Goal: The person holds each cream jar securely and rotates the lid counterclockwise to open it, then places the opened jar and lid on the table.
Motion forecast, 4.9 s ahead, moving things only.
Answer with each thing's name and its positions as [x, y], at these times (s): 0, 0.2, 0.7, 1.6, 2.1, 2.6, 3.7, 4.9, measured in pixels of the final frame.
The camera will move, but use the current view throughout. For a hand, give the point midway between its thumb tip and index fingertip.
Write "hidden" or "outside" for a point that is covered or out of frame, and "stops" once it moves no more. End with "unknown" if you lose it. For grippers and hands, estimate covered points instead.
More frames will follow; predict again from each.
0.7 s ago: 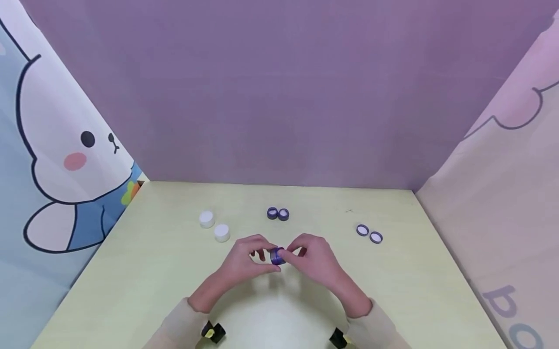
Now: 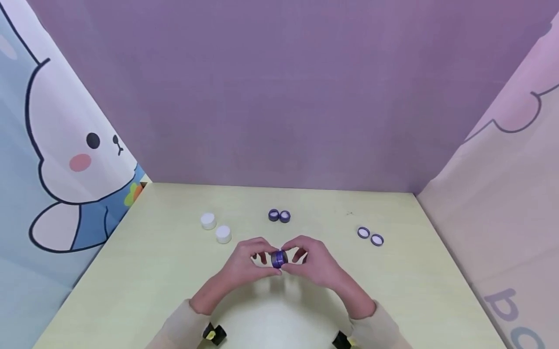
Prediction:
small purple cream jar: [276, 259] [276, 259] [275, 247] [285, 231] [284, 234] [280, 236] [279, 237] [278, 243]
purple jar lid with white lining: [284, 258] [284, 258] [283, 246] [291, 231] [291, 232] [288, 236] [285, 235] [286, 242]
left hand: [278, 265] [280, 265] [278, 251] [287, 235] [285, 237] [283, 239] [282, 240] [280, 245]
right hand: [280, 259] [281, 260] [287, 240] [291, 233] [288, 233] [286, 235] [284, 237] [289, 228]

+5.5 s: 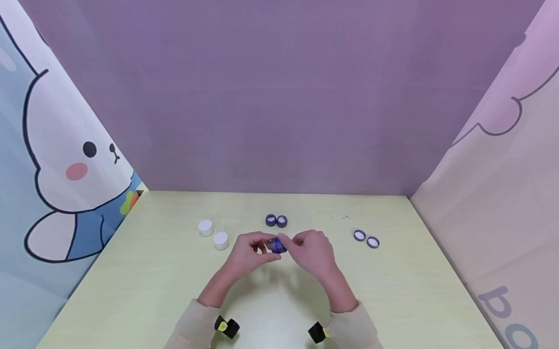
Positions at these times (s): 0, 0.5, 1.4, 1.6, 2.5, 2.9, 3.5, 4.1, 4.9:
purple jar lid with white lining: [282, 245] [281, 245] [286, 245] [287, 245] [301, 248] [308, 248] [318, 247] [336, 245] [359, 245]
right hand: [282, 245] [278, 245] [283, 248] [284, 246] [298, 249] [306, 251] [316, 250] [334, 247] [357, 248]

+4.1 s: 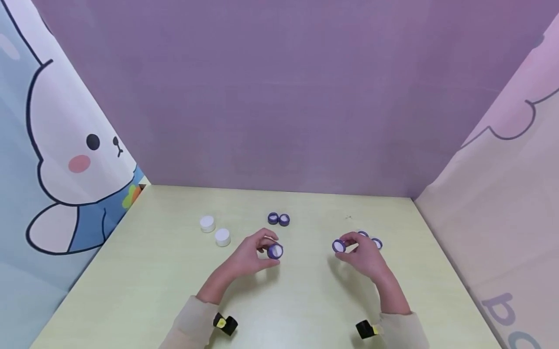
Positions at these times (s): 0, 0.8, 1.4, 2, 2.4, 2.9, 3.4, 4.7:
small purple cream jar: [275, 251] [274, 246] [273, 235] [274, 230] [274, 231] [275, 234] stops
purple jar lid with white lining: [339, 246] [362, 247] [376, 243] [384, 239] stops
left hand: [276, 253] [275, 249] [274, 237] [275, 232] [276, 234] [275, 236] stops
right hand: [337, 248] [360, 249] [374, 247] [381, 241] [385, 236] stops

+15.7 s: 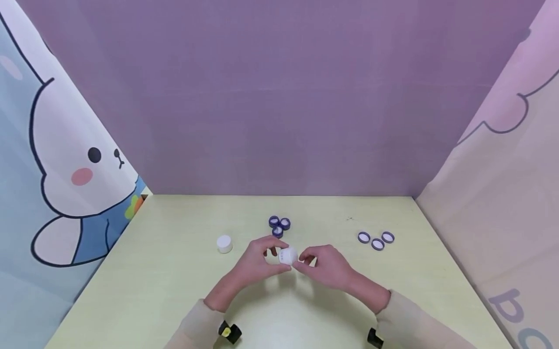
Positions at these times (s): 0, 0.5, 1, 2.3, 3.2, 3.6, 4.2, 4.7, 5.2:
left hand: [289, 259] [289, 260] [290, 261] [288, 271] [285, 263] [284, 265] stops

